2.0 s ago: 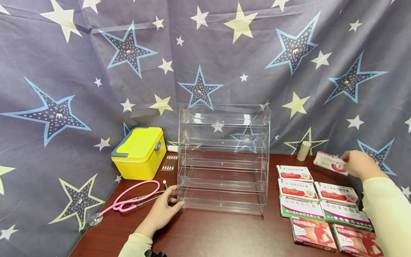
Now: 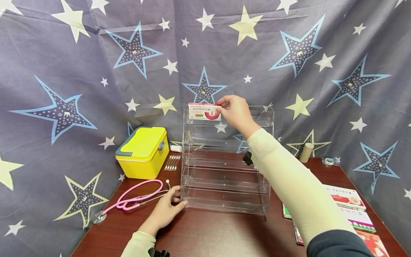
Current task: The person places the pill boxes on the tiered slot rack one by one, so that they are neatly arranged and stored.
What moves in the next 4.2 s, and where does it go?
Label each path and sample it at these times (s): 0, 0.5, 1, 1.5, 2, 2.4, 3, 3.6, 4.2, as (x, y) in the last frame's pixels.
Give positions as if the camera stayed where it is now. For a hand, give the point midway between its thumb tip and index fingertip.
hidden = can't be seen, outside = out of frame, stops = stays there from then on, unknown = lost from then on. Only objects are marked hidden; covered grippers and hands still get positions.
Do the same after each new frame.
right hand: (213, 107) (212, 109) (213, 110) (230, 106) (294, 132) (301, 168) (301, 172) (303, 173) (305, 170)

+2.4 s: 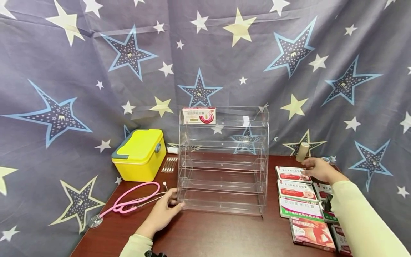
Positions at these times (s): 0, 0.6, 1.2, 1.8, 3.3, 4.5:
white and red pill box: (293, 174) (294, 174) (295, 173) (296, 172) (304, 110) (247, 110)
right hand: (297, 168) (297, 172) (299, 172) (301, 170) (316, 117) (260, 104)

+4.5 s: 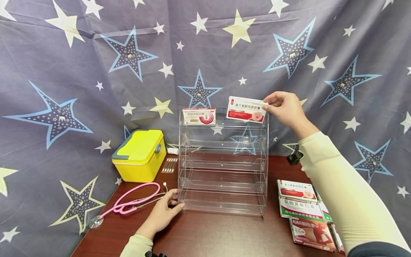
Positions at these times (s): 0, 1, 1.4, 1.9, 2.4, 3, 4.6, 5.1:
right hand: (260, 104) (259, 107) (258, 108) (262, 108) (315, 142) (329, 170) (336, 188) (342, 188)

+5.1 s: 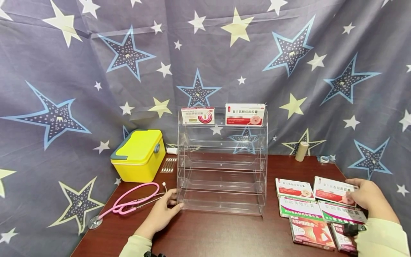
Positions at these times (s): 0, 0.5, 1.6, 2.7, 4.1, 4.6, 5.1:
white and red pill box: (335, 191) hidden (255, 124) (202, 135) (199, 135) stops

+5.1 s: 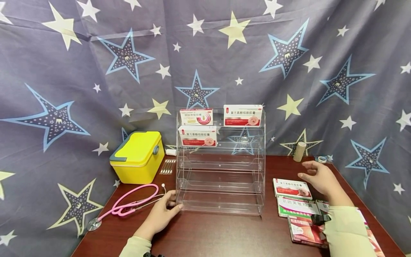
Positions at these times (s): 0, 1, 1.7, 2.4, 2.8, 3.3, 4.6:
white and red pill box: (292, 189) (293, 189) (293, 186) (296, 177) (304, 144) (288, 110) (240, 136)
right hand: (294, 169) (296, 185) (298, 183) (305, 175) (317, 151) (302, 120) (250, 131)

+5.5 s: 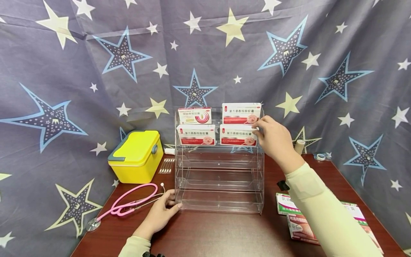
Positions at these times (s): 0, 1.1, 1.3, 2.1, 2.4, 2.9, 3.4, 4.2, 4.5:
white, green and purple pill box: (351, 211) (351, 211) (351, 211) (337, 209) (338, 209) (339, 207) (340, 203) (329, 158) (277, 142)
right hand: (249, 130) (325, 187) (332, 200) (339, 207) (339, 206) (344, 203) (348, 198) (336, 163) (290, 148)

